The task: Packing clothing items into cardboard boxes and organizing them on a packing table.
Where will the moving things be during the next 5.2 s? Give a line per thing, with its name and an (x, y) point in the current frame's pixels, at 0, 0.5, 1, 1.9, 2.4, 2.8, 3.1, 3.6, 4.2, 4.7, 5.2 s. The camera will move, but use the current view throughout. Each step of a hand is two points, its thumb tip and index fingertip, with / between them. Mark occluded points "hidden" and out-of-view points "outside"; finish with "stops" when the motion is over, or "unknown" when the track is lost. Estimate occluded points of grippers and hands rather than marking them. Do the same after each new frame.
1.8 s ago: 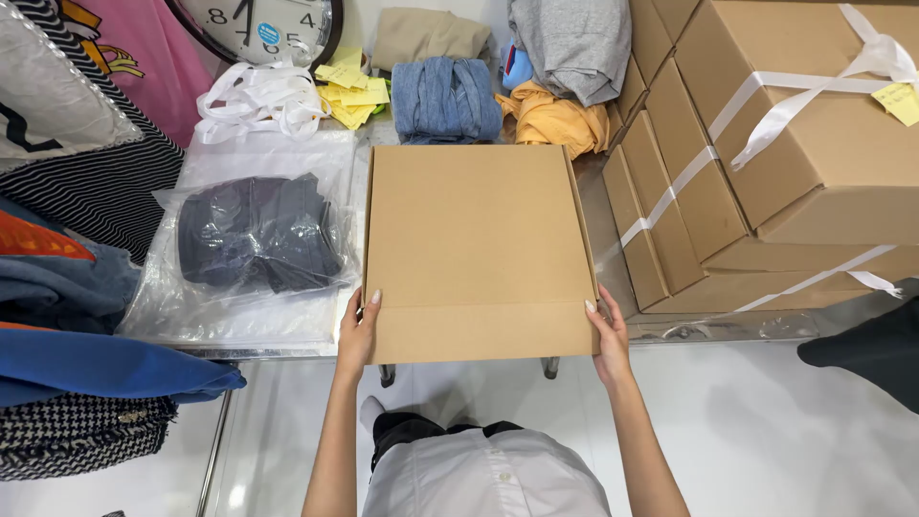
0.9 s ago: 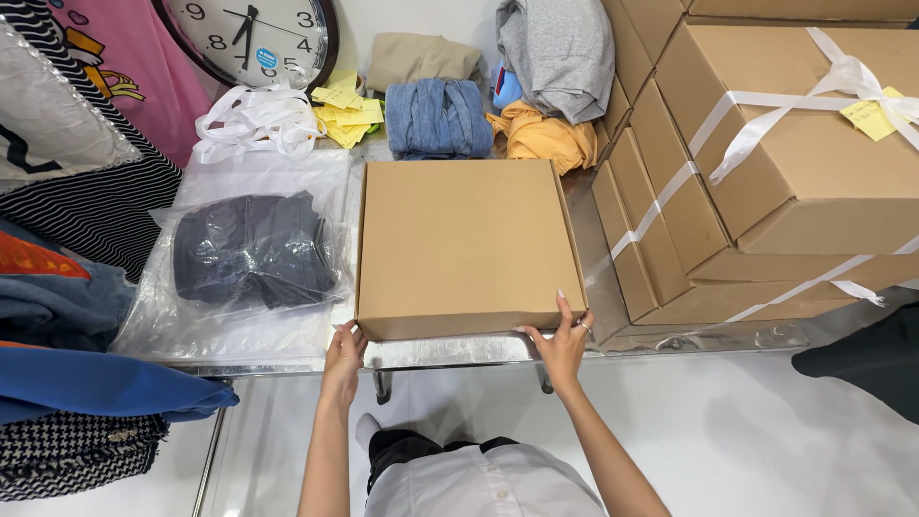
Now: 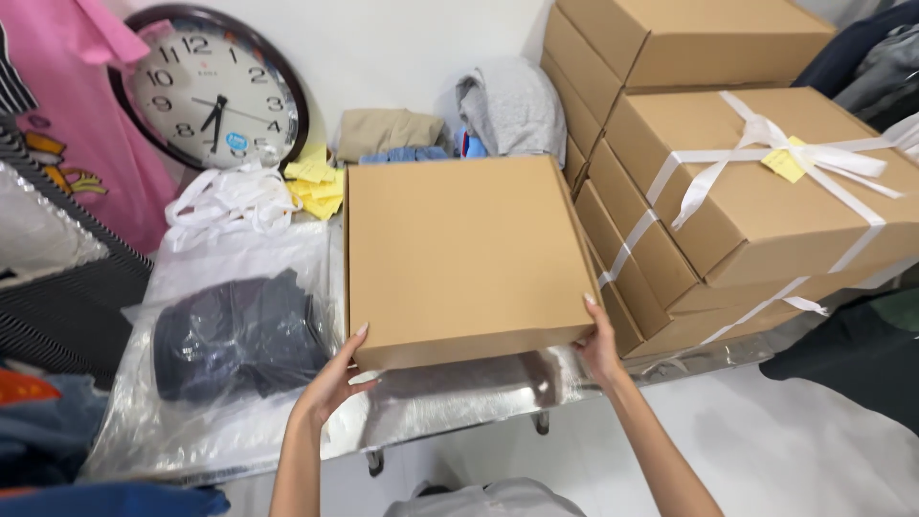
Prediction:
plain cardboard box: (467, 258) (478, 92) outside outside outside outside outside outside hidden hidden hidden
folded dark grey jeans: (237, 339) (237, 339) (237, 339) (237, 339) (237, 339) (237, 339) (237, 339) (237, 339) (237, 339) (233, 328) (344, 292)
clear plastic bag: (227, 359) (227, 359) (227, 359) (227, 359) (227, 359) (227, 359) (227, 359) (227, 359) (227, 359) (227, 348) (335, 303)
left hand: (372, 316)/(367, 334) (333, 164)/(352, 180) (477, 22)/(468, 69) (678, 3)/outside (682, 1)/outside (663, 7)/(616, 5) outside/(627, 1) (390, 201)/(404, 207) (217, 376)/(203, 423) (225, 334)/(234, 359) (342, 285)/(334, 295)
right hand: (587, 293)/(588, 294) (627, 149)/(617, 145) (786, 13)/(782, 18) (824, 9)/outside (767, 79)/(812, 34) (812, 63)/(845, 14) (809, 23)/outside (555, 245)/(530, 233) (340, 333)/(337, 316) (282, 316)/(308, 319) (393, 293)/(386, 309)

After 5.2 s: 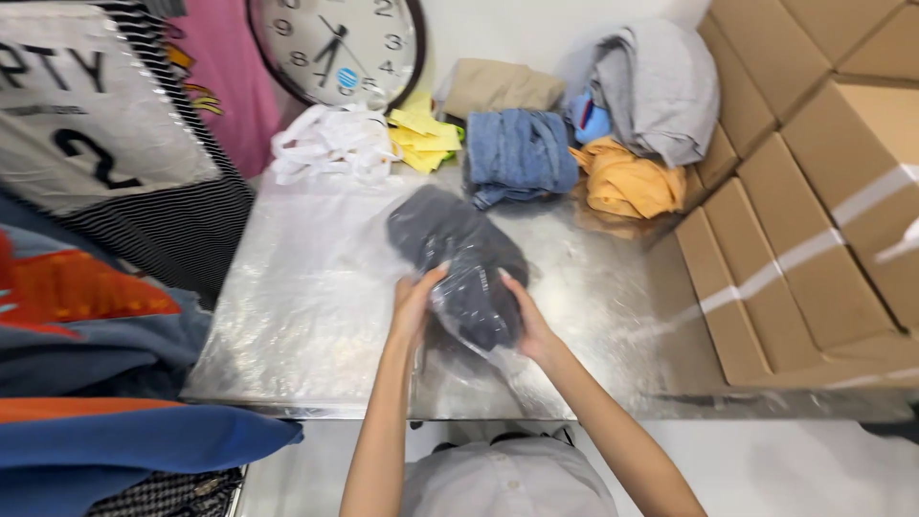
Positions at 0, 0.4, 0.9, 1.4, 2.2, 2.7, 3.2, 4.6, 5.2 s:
folded dark grey jeans: (459, 266) (570, 278) (588, 290) (589, 281) (610, 278) (596, 288) (586, 283) (509, 325) (388, 392)
clear plastic bag: (448, 276) (548, 294) (552, 309) (556, 324) (566, 321) (553, 328) (542, 318) (543, 287) (556, 309)
left hand: (462, 260)/(443, 265) (496, 270)/(492, 285) (484, 301)/(485, 302) (469, 342)/(482, 358) (484, 371)/(466, 360) (546, 300)/(530, 310) (552, 317)/(542, 297) (484, 298)/(458, 288) (343, 393)/(359, 381)
right hand: (502, 274)/(485, 287) (611, 292)/(584, 301) (641, 295)/(620, 305) (609, 330)/(656, 326) (569, 334)/(571, 331) (627, 295)/(631, 283) (639, 289)/(635, 274) (654, 242)/(645, 246) (667, 267)/(678, 250)

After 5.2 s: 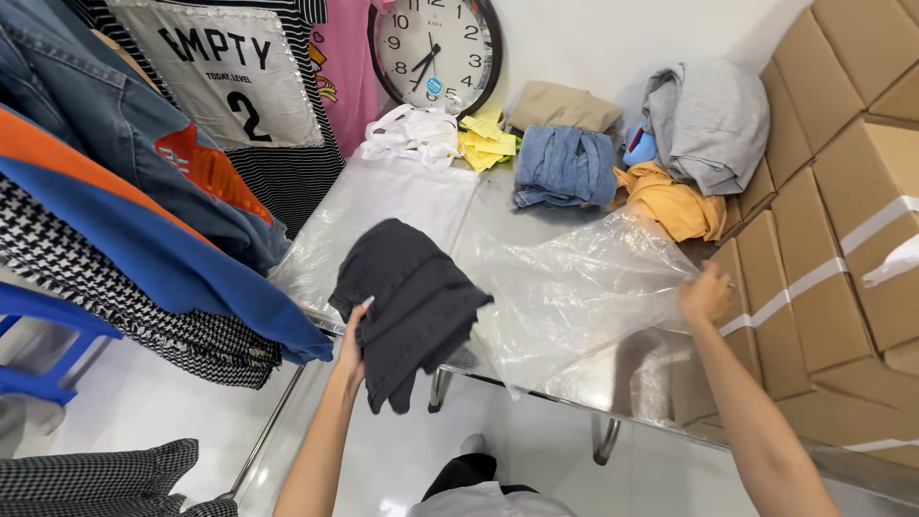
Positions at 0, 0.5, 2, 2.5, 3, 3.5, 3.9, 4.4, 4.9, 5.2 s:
folded dark grey jeans: (408, 309) (474, 199) (567, 117) stops
clear plastic bag: (574, 299) (572, 299) (566, 297) (556, 296) (512, 278) (495, 279) (501, 275) (486, 278) (489, 261) (491, 268)
left hand: (374, 299)/(390, 303) (447, 191)/(467, 202) (486, 229)/(447, 223) (481, 325)/(480, 319) (423, 263)/(418, 248) (417, 262)/(407, 270) (415, 262)/(410, 265) (372, 259)/(371, 262) (394, 251)/(401, 252) (390, 252)/(395, 251)
right hand: (691, 279)/(705, 265) (631, 240)/(639, 222) (681, 304)/(704, 324) (628, 327)/(633, 335) (634, 320)/(637, 326) (605, 321)/(597, 320) (619, 265)/(609, 274) (635, 253)/(643, 257) (606, 299)/(598, 310) (610, 313)/(613, 308)

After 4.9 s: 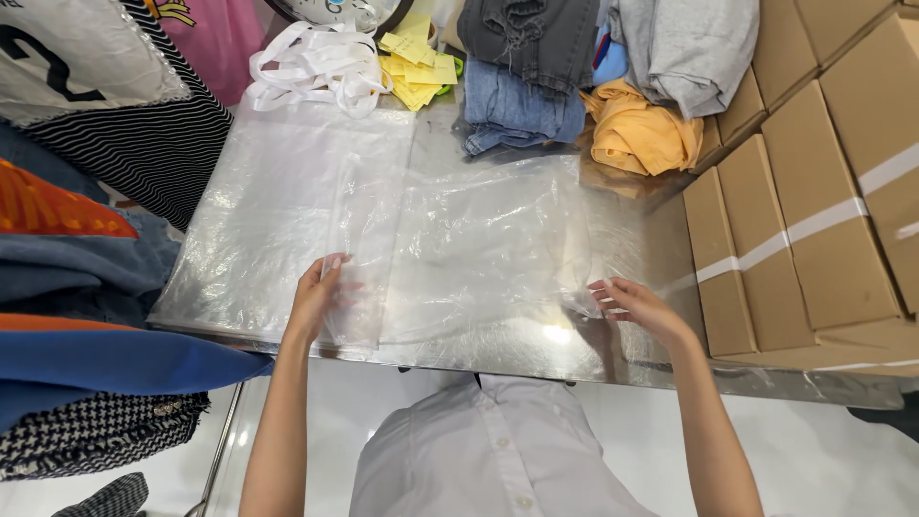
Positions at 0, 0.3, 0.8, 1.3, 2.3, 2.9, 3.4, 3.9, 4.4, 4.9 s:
clear plastic bag: (462, 251) (464, 256) (473, 265) (462, 263) (467, 269) (476, 273) (467, 278) (467, 267) (465, 270) (465, 281)
left hand: (338, 259)/(346, 254) (332, 258)/(338, 253) (344, 282)/(345, 288) (326, 261)/(327, 265) (441, 294)/(443, 267) (431, 297)/(400, 280) (432, 299)/(376, 278) (509, 266)/(508, 236) (397, 213)/(376, 194) (468, 228)/(463, 202)
right hand: (604, 281)/(591, 288) (602, 286)/(604, 279) (621, 286)/(613, 301) (604, 247)/(603, 251) (460, 305)/(454, 276) (539, 295)/(547, 276) (537, 251)/(544, 227) (548, 247)/(557, 225) (545, 239)/(553, 221) (513, 220)/(520, 192)

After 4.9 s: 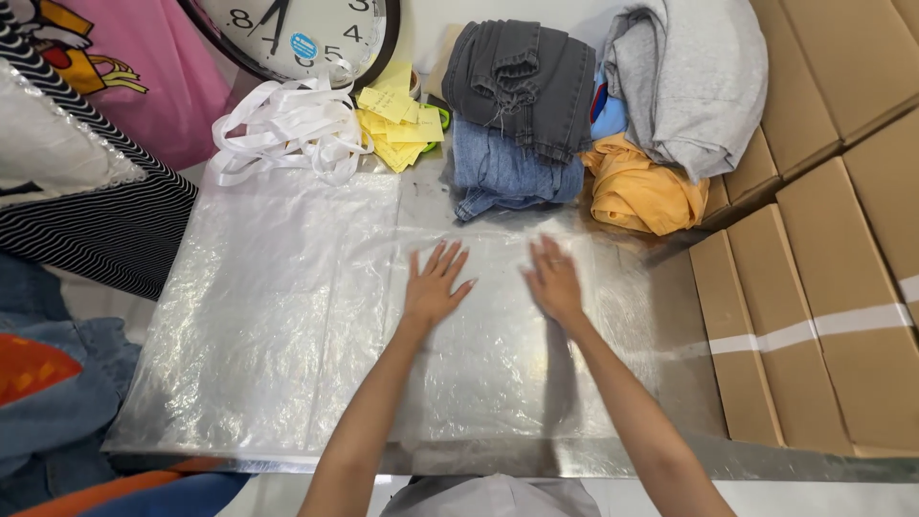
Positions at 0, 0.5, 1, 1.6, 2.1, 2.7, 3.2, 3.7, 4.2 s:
clear plastic bag: (474, 337) (463, 333) (457, 319) (295, 374) (286, 339) (260, 375) (271, 336) (275, 316) (279, 309)
left hand: (475, 281)/(467, 251) (375, 255)/(362, 237) (349, 298)/(346, 298) (247, 412)/(247, 405) (236, 414)/(223, 413) (233, 454)/(212, 468) (256, 380)/(230, 389) (224, 389)/(165, 390) (242, 377)/(199, 370)
right hand: (522, 269)/(529, 239) (556, 265)/(567, 242) (576, 296)/(569, 291) (414, 247)/(404, 238) (422, 280)/(430, 249) (396, 291)/(390, 267) (396, 256)/(398, 232) (394, 270)/(398, 239) (396, 267)/(393, 239)

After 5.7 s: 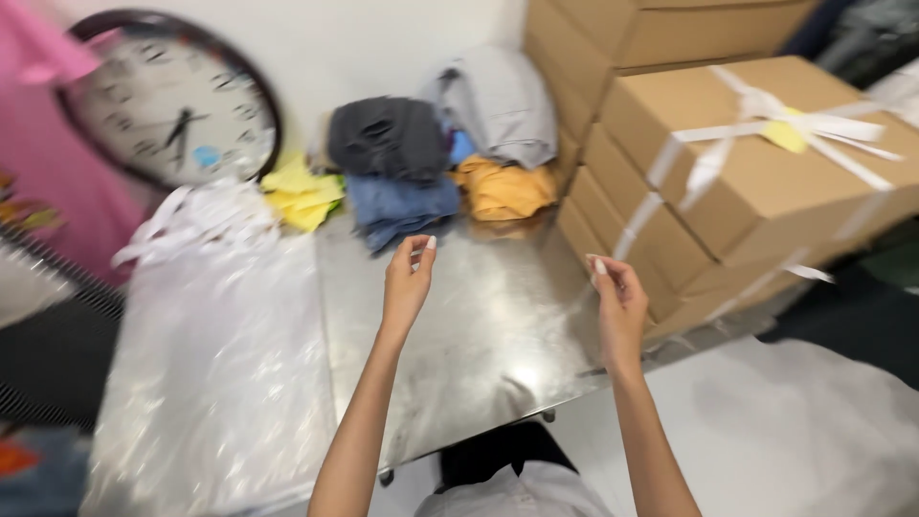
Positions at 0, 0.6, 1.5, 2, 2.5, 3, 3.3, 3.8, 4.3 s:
cardboard box with white ribbon and yellow note: (761, 158) (761, 158) (790, 162) (734, 174) (515, 251) (471, 304) (478, 305) (462, 314) (456, 310)
left hand: (431, 242)/(432, 241) (667, 202)/(675, 217) (800, 168)/(709, 197) (702, 233)/(669, 254) (473, 389)/(486, 381) (429, 398)/(447, 409) (406, 390)/(419, 399) (407, 382)/(395, 400) (413, 406)/(376, 403)
right hand: (599, 266)/(596, 257) (778, 263)/(747, 251) (803, 253)/(783, 249) (724, 282)/(725, 277) (603, 328)/(581, 319) (610, 270)/(595, 266) (604, 262)/(602, 257) (571, 315)/(572, 291) (572, 315)/(569, 305)

